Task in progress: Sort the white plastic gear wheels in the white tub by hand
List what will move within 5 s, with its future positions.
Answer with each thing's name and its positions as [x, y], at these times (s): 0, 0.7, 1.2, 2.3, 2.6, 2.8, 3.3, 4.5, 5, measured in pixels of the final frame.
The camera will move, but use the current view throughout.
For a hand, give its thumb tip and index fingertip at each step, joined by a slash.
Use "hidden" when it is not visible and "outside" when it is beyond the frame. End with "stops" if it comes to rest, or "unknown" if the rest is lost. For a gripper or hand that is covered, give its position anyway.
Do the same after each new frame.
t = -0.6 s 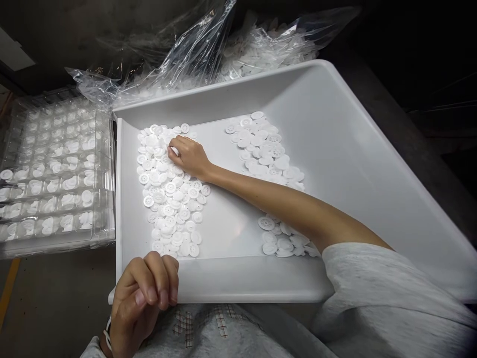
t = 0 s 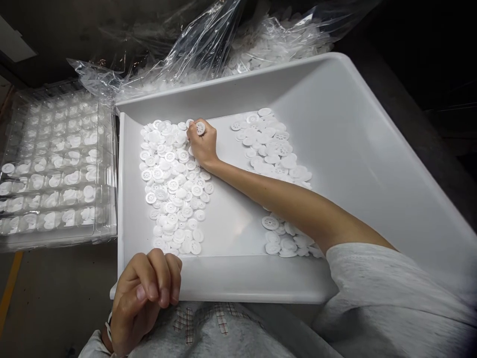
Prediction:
handful of white plastic gear wheels: [198, 133] [195, 143] [167, 268] [175, 249] [180, 253] [178, 252] [173, 250] [177, 245] [175, 244]
white plastic gear wheel: hidden hidden hidden [189, 247] [197, 252] [194, 250] [188, 247] [190, 219] [192, 219]
left hand: [145, 287]/[150, 302] [149, 233]/[148, 222] [157, 228]/[168, 206] [166, 227]/[178, 204] [172, 228]/[186, 199] [170, 228]/[187, 202] [167, 229]/[179, 203] [163, 227]/[180, 200] [162, 227]/[179, 199]
right hand: [186, 120]/[185, 126] [185, 101]/[187, 130] [138, 264]/[150, 263] [174, 249]/[165, 230] [170, 246]/[165, 233] [175, 241]/[167, 225] [179, 234]/[165, 209] [197, 228]/[178, 213] [194, 227]/[189, 215]

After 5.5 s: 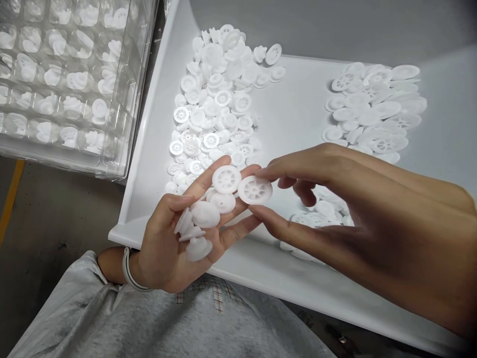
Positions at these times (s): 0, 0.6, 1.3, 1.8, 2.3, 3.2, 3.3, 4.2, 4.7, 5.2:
handful of white plastic gear wheels: [207, 212] [207, 211] [207, 212] [209, 213] [210, 213] [211, 217] [212, 217] [212, 220] stops
white plastic gear wheel: [255, 190] [256, 190] [257, 190] [265, 193] [412, 188] hidden hidden hidden hidden hidden
white plastic gear wheel: [223, 202] [223, 202] [224, 203] [226, 203] [226, 202] [248, 206] [247, 205] [268, 198] [267, 200] [264, 197]
left hand: [201, 186]/[225, 153] [199, 185]/[224, 155] [200, 186]/[222, 154] [201, 187]/[218, 157] [203, 188]/[219, 156] [205, 190]/[230, 162] [208, 190]/[231, 163] [211, 194]/[233, 158] [213, 194]/[234, 159] [214, 194]/[229, 160]
right hand: [252, 201]/[256, 182] [254, 201]/[254, 181] [252, 202]/[258, 185] [264, 208]/[260, 178] [395, 201]/[392, 186] [249, 214]/[246, 203] [248, 214]/[245, 202] [276, 204]/[266, 200] [275, 198]/[285, 218] [260, 198]/[292, 223]

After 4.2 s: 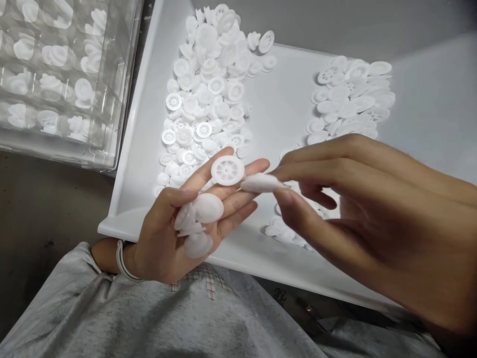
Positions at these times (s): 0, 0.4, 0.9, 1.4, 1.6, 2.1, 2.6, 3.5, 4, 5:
white plastic gear wheel: [262, 183] [260, 186] [257, 182] [258, 181] [254, 180] [258, 185] [255, 185] [278, 180] [253, 189] [246, 181]
right hand: [269, 189]/[260, 184] [268, 182]/[277, 202] [254, 183]/[283, 207] unknown

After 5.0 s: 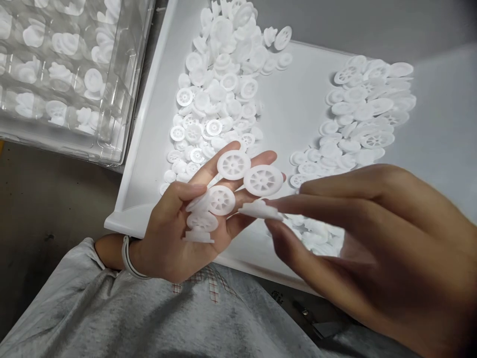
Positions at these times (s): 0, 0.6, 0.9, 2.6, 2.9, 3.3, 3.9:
handful of white plastic gear wheels: [220, 198] [217, 195] [218, 196] [219, 194] [223, 195] [231, 196] [217, 190]
white plastic gear wheel: [263, 180] [259, 176] [259, 177] [251, 177] [255, 179] [262, 183] [244, 173]
white plastic gear wheel: hidden hidden hidden [206, 199] [219, 204] [248, 216] [242, 203]
white plastic gear wheel: hidden hidden hidden hidden hidden [211, 224] [201, 217]
left hand: [219, 184]/[234, 142] [217, 184]/[215, 143] [220, 189]/[217, 142] [218, 175]/[226, 132] unknown

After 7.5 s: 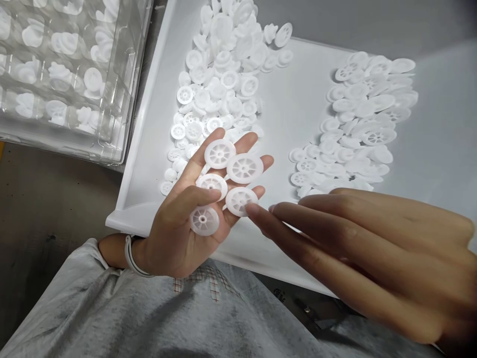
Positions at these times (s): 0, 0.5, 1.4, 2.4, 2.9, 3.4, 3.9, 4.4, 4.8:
handful of white plastic gear wheels: [221, 185] [219, 183] [230, 190] [233, 191] [234, 190] [233, 192] [237, 197] stops
white plastic gear wheel: [244, 168] [245, 169] [249, 176] [252, 177] [254, 176] [253, 179] [261, 183] stops
white plastic gear wheel: [241, 202] [241, 204] [240, 207] [243, 209] [245, 208] [241, 213] [246, 215] stops
left hand: [218, 188]/[213, 125] [222, 183]/[227, 122] [219, 169]/[237, 130] [224, 218]/[240, 130] [213, 217]/[230, 132] [241, 218]/[239, 128] [252, 202]/[250, 126] [239, 195]/[236, 135] [216, 170]/[229, 138]

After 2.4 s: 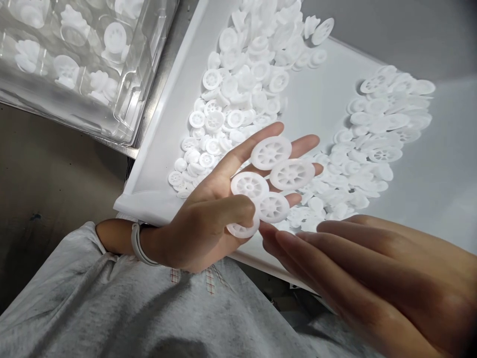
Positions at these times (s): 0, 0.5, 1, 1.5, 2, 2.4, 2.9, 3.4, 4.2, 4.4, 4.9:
handful of white plastic gear wheels: [263, 187] [261, 186] [269, 187] [276, 193] [271, 194] stops
white plastic gear wheel: [291, 174] [290, 174] [299, 176] [311, 181] [302, 182] [297, 182] [296, 180] [297, 180] [300, 185] [306, 183] [311, 177]
white plastic gear wheel: [274, 207] [272, 206] [276, 211] [287, 214] [281, 216] [277, 216] [277, 216] [277, 216] [274, 219] [279, 219] [280, 218]
left hand: [251, 214]/[283, 120] [234, 212]/[267, 122] [279, 216]/[287, 117] [301, 201]/[304, 115] [286, 191]/[272, 127] [260, 160]/[261, 130] [260, 165]/[272, 130] [259, 163]/[272, 131] [253, 167]/[268, 133] [256, 168]/[278, 134] [258, 168]/[273, 136]
right hand: [294, 268]/[262, 248] [265, 246]/[264, 240] [298, 286]/[309, 249] unknown

